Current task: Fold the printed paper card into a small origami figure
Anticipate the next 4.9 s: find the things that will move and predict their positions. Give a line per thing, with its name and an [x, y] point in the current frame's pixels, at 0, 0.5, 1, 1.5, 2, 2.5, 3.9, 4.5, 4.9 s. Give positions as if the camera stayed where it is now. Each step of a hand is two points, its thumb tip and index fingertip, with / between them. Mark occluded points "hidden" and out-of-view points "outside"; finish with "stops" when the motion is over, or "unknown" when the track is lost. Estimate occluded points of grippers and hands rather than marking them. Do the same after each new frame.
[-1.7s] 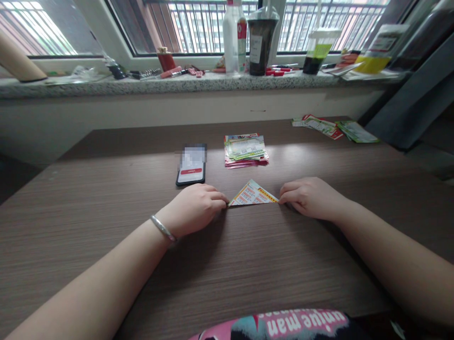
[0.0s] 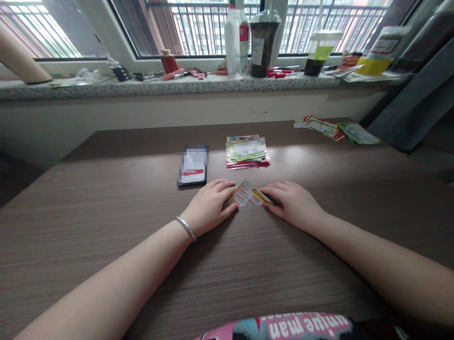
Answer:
folded printed paper card: [249, 195] [247, 198] [243, 208] [250, 196] [251, 201] [251, 197] stops
left hand: [238, 205]/[239, 189] [234, 208]/[239, 189] [229, 211]/[238, 184] [242, 217]/[250, 205] [242, 214]/[247, 200] [240, 213]/[245, 202] [243, 210]/[251, 207] [230, 209]/[236, 211] [222, 208]/[232, 213]
right hand: [267, 204]/[258, 194] [268, 204]/[259, 201] [266, 221]/[255, 220] [265, 220]/[253, 206] [267, 213]/[255, 203] [270, 205]/[265, 206] [266, 207]/[254, 208] [281, 206]/[275, 210] [288, 206]/[281, 211]

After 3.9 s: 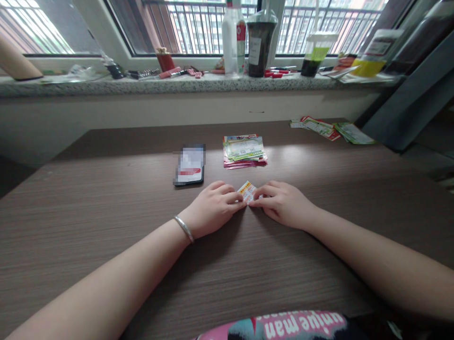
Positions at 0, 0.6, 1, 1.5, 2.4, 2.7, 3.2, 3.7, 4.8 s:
left hand: [239, 208]/[247, 206] [226, 208]/[232, 210] [218, 207]/[228, 212] [219, 199]/[224, 201] [232, 206]/[233, 206] [238, 212]/[240, 209] [239, 214]/[241, 212] [244, 229]/[241, 215] [238, 210]/[234, 213]
right hand: [262, 206]/[250, 207] [276, 205]/[271, 208] [283, 204]/[277, 209] [273, 200]/[269, 196] [267, 206]/[262, 209] [265, 213]/[260, 210] [262, 213]/[261, 214] [262, 212]/[260, 214] [261, 210]/[253, 211]

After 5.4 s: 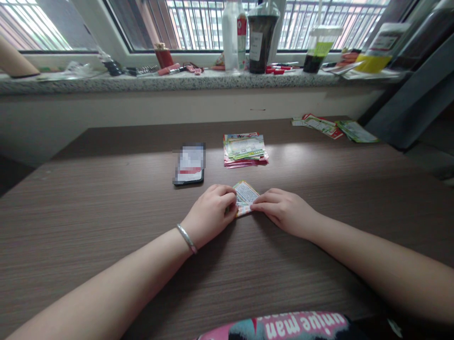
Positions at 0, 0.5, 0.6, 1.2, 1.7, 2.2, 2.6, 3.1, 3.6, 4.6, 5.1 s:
left hand: [237, 207]/[235, 210] [235, 204]/[233, 205] [236, 205]/[235, 203] [239, 210]/[243, 204] [239, 212]/[239, 205] [239, 209]/[241, 203] [238, 209]/[239, 203] [236, 209]/[246, 200] [236, 208]/[240, 201] [234, 210]/[238, 205] [234, 210]/[242, 201]
right hand: [261, 211]/[251, 210] [261, 211]/[249, 208] [261, 211]/[250, 207] [265, 207]/[254, 203] [265, 203]/[254, 202] [265, 203]/[256, 203] [265, 201]/[256, 201] [265, 200]/[255, 199] [262, 201]/[254, 201] [264, 204]/[260, 205] [264, 203]/[256, 203]

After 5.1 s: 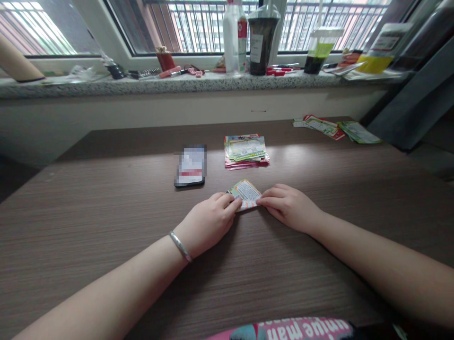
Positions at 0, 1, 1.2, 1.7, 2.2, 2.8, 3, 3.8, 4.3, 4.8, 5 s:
left hand: [234, 214]/[243, 204] [236, 214]/[245, 191] [238, 213]/[247, 203] [240, 217]/[245, 218] [242, 210]/[241, 216] [239, 206]/[234, 210] [239, 206]/[234, 210] [233, 214]/[232, 209] [236, 213]/[237, 209] [241, 216]/[245, 207] [240, 216]/[245, 206]
right hand: [265, 206]/[257, 207] [267, 209]/[267, 209] [269, 207]/[266, 210] [267, 210]/[269, 210] [261, 213]/[257, 206] stops

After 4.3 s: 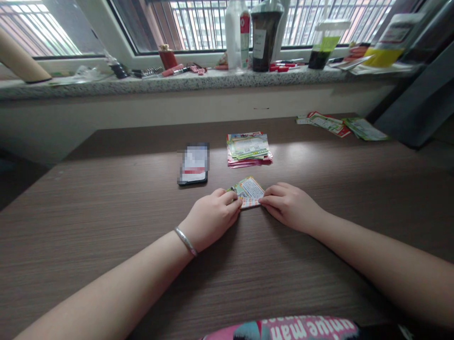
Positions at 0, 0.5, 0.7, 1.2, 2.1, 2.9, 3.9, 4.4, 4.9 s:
left hand: [239, 210]/[241, 206] [245, 212]/[249, 204] [244, 213]/[249, 203] [246, 214]/[250, 204] [247, 218]/[252, 203] [248, 218]/[252, 202] [248, 218]/[252, 203] [247, 218]/[252, 204] [246, 220]/[255, 206]
right hand: [264, 206]/[262, 206] [265, 205]/[263, 205] [265, 203]/[262, 204] [265, 203]/[262, 204] [271, 205]/[263, 204] [280, 202]/[274, 204] [271, 206]/[262, 204] [267, 210]/[254, 207] [268, 209]/[256, 206]

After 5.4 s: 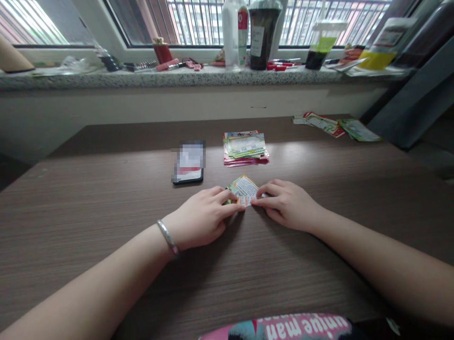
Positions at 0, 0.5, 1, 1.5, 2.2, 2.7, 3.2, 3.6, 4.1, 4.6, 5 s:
folded printed paper card: [245, 191] [243, 193] [250, 193] [250, 192] [253, 194] [255, 195] [255, 195] [255, 196] [249, 207] [250, 204] [257, 202]
left hand: [224, 218]/[246, 209] [215, 221]/[235, 216] [237, 225]/[248, 207] [241, 226]/[253, 210] [236, 221]/[247, 211] [229, 216]/[245, 211] [226, 217]/[241, 213] [227, 213]/[234, 215] [238, 219]/[243, 209] [241, 223]/[249, 195] [239, 213]/[246, 209]
right hand: [266, 207]/[252, 205] [268, 207]/[252, 204] [268, 211]/[258, 209] [265, 212]/[251, 209] [279, 206]/[269, 212] [288, 207]/[276, 214] [294, 208]/[284, 217] [290, 203]/[284, 211] [273, 207]/[256, 198] [271, 216]/[262, 217] [274, 214]/[271, 214]

